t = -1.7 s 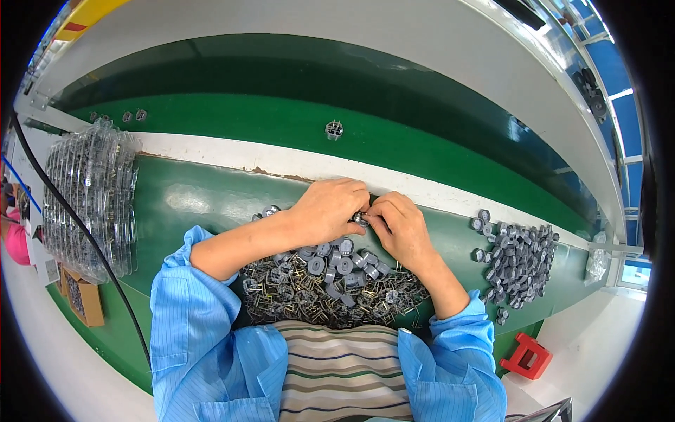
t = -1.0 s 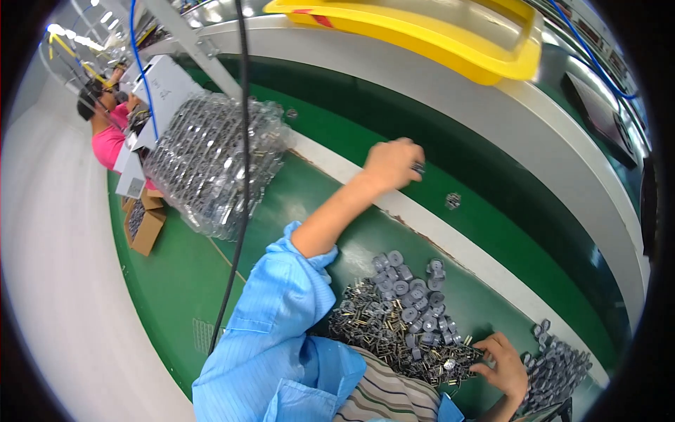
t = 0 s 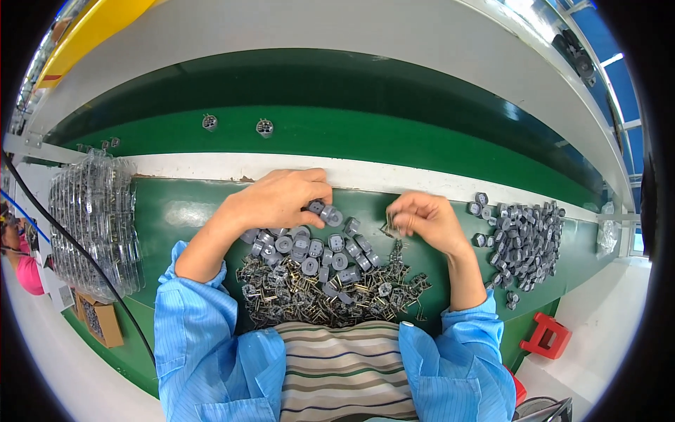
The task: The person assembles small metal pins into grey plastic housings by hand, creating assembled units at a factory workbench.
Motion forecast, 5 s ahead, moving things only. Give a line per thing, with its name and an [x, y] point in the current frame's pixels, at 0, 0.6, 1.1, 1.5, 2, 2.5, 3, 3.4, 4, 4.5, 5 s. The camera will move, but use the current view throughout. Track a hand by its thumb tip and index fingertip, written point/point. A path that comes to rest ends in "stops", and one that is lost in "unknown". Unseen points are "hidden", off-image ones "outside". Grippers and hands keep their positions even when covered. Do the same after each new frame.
grey plastic housing: [332, 216] [356, 195] [350, 189] [358, 197] [362, 192] [346, 197] [345, 199] [342, 200] [340, 195] [359, 201] [353, 207]
grey plastic housing: [316, 207] [339, 189] [334, 191] [330, 193] [325, 196] [325, 199] [325, 200] [325, 201] [325, 196] [341, 198] [333, 205]
left hand: [319, 228]/[323, 205] [345, 206]/[346, 184] [325, 166]/[333, 156] [346, 205]/[352, 185] [340, 220]/[341, 190] [346, 208]/[347, 193] [352, 197]/[334, 190] [346, 218]/[351, 196] [344, 213]/[350, 185] [352, 225]/[362, 186] [352, 225]/[356, 202]
right hand: [391, 222]/[387, 215] [374, 203]/[379, 181] [358, 197]/[366, 185] [359, 199]/[362, 189] [360, 197]/[369, 188] [369, 193]/[376, 188] [368, 201]/[377, 198] [367, 203]/[376, 199] [367, 201]/[376, 197] [405, 196]/[407, 188] [396, 208]/[398, 203]

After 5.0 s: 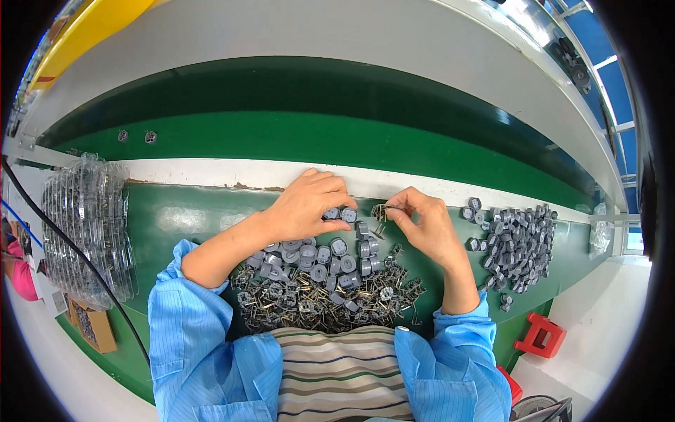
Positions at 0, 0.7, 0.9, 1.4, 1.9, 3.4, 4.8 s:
grey plastic housing: [349, 214] [346, 214] [346, 214] [345, 202] [348, 205] [295, 140] [295, 140]
metal pin insert: [380, 213] [414, 217] [417, 220] [347, 201] [348, 203] [295, 138] [295, 138]
metal pin insert: hidden hidden hidden hidden hidden [386, 212] [337, 212]
left hand: [348, 231]/[352, 209] [347, 230]/[351, 208] [346, 228]/[349, 205] [348, 218]/[344, 196] [345, 220]/[345, 191] [341, 230]/[342, 205] [340, 222]/[341, 206]
right hand: [391, 215]/[394, 209] [417, 221]/[422, 225] [417, 215]/[420, 212] [355, 201]/[361, 197] [356, 209]/[364, 193] [394, 211]/[391, 203] [350, 210]/[359, 204]

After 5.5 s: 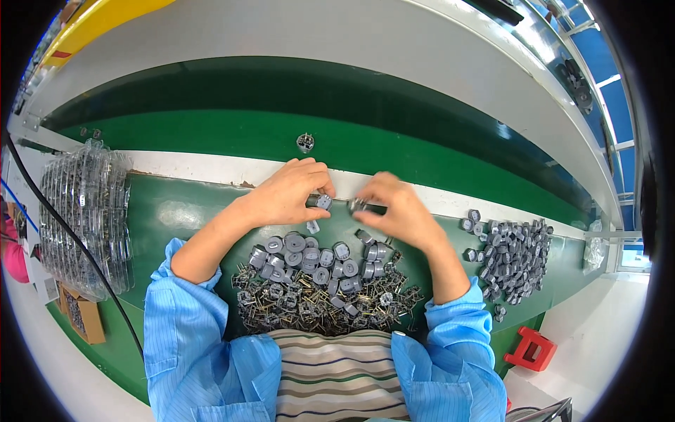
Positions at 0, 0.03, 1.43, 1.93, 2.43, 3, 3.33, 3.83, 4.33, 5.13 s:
grey plastic housing: [359, 206] [369, 196] [345, 157] stops
grey plastic housing: [323, 202] [325, 201] [350, 218] [345, 218] [346, 216] [348, 217] [346, 217] [348, 214] [402, 154] [377, 148]
metal pin insert: [356, 204] [366, 194] [345, 155] stops
metal pin insert: hidden hidden [353, 216] [346, 215] [346, 215] [348, 215] [346, 215] [348, 212] [401, 151] [377, 146]
left hand: [321, 218]/[328, 193] [323, 218]/[330, 195] [349, 235]/[349, 208] [349, 233]/[344, 208] [349, 229]/[345, 208] [350, 229]/[347, 209] [350, 230]/[345, 209] [350, 234]/[345, 208] [359, 249]/[376, 230] [350, 239]/[358, 217]
right hand: [360, 214]/[362, 201] [366, 203]/[368, 190] [360, 215]/[368, 209] [355, 216]/[363, 212] [357, 214]/[363, 210] [362, 212]/[370, 211] [359, 214]/[367, 211] [357, 223]/[365, 209] [400, 159]/[407, 150] [399, 215]/[406, 213]

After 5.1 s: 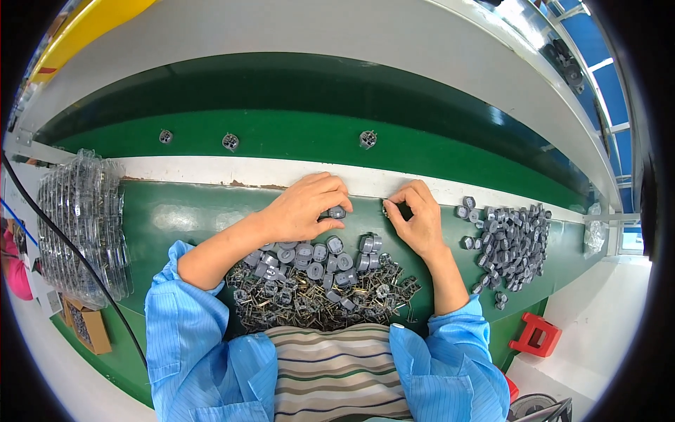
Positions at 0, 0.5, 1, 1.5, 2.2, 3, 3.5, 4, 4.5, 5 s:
grey plastic housing: [336, 212] [341, 209] [342, 210] [345, 211] [325, 169] [341, 195] [344, 197] [344, 196] [345, 199] hidden
metal pin insert: [386, 210] [380, 209] [355, 192] [369, 200] hidden hidden hidden hidden hidden hidden
small pale grey sticker: hidden hidden hidden hidden [305, 221] [350, 201] [353, 196] [355, 194] [348, 198] [356, 199]
left hand: [341, 232]/[347, 209] [341, 226]/[345, 201] [342, 223]/[338, 201] [344, 224]/[339, 203] [329, 185]/[321, 169] [341, 208]/[336, 192] [343, 210]/[338, 192] [338, 207]/[337, 190] [342, 211]/[338, 195] [343, 207]/[338, 200]
right hand: [390, 204]/[396, 202] [385, 214]/[380, 205] [371, 208]/[370, 194] [378, 207]/[376, 203] [329, 228]/[320, 218] [355, 209]/[349, 194] [357, 200]/[358, 193] [362, 197]/[362, 194] [356, 200]/[355, 199] [362, 193]/[361, 186]

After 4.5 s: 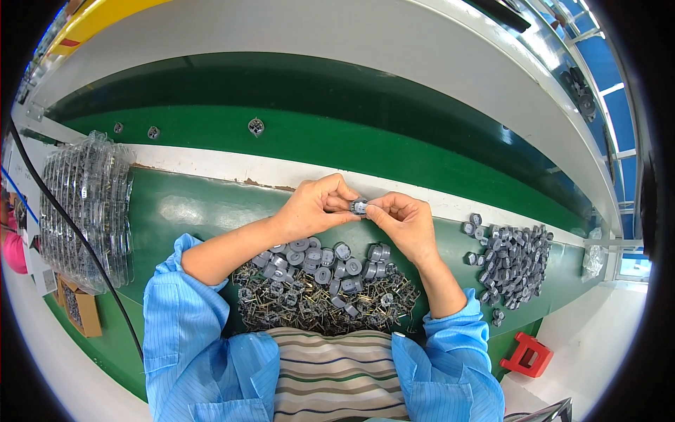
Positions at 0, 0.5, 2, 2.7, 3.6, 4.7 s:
grey plastic housing: [358, 207] hidden [373, 196] [347, 203] [348, 209] [351, 208]
small pale grey sticker: [361, 207] [369, 208] [390, 167] [356, 203] [349, 209] hidden
left hand: [353, 219]/[351, 203] [355, 215]/[351, 207] [370, 207]/[371, 190] [349, 216]/[354, 191] [350, 225]/[354, 199] [350, 209]/[361, 200]
right hand: [368, 209]/[367, 208] [375, 202]/[375, 196] [390, 166]/[385, 162] [361, 206]/[358, 196] [353, 212]/[355, 209] [357, 210]/[357, 196]

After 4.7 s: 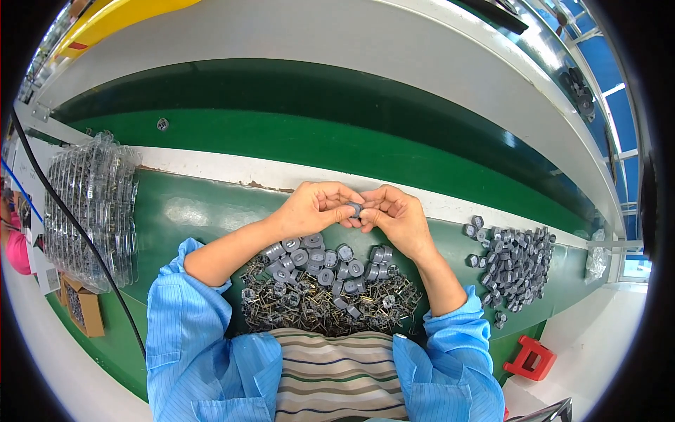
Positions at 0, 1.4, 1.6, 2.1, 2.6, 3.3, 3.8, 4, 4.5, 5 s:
grey plastic housing: [353, 210] [347, 218] [348, 216] [349, 219] [353, 218] [352, 220] [349, 223] [349, 223] [323, 153] [299, 131]
metal pin insert: hidden [381, 217] [379, 216] [350, 217] [385, 202] [365, 223] [349, 221] [350, 221] [323, 150] [299, 129]
left hand: [353, 211]/[363, 202] [349, 228]/[356, 208] [346, 229]/[353, 209] [348, 230]/[351, 209] [351, 232]/[353, 211] [351, 230]/[351, 213] [348, 233]/[349, 215] [348, 233]/[349, 216] [322, 163]/[322, 148] [340, 184]/[348, 163]
right hand: [359, 212]/[360, 198] [386, 216]/[391, 212] [384, 215]/[389, 211] [359, 218]/[366, 213] [381, 202]/[387, 202] [368, 219]/[376, 216] [358, 221]/[364, 218] [357, 223]/[364, 219] [404, 250]/[406, 235] [404, 291]/[408, 278]

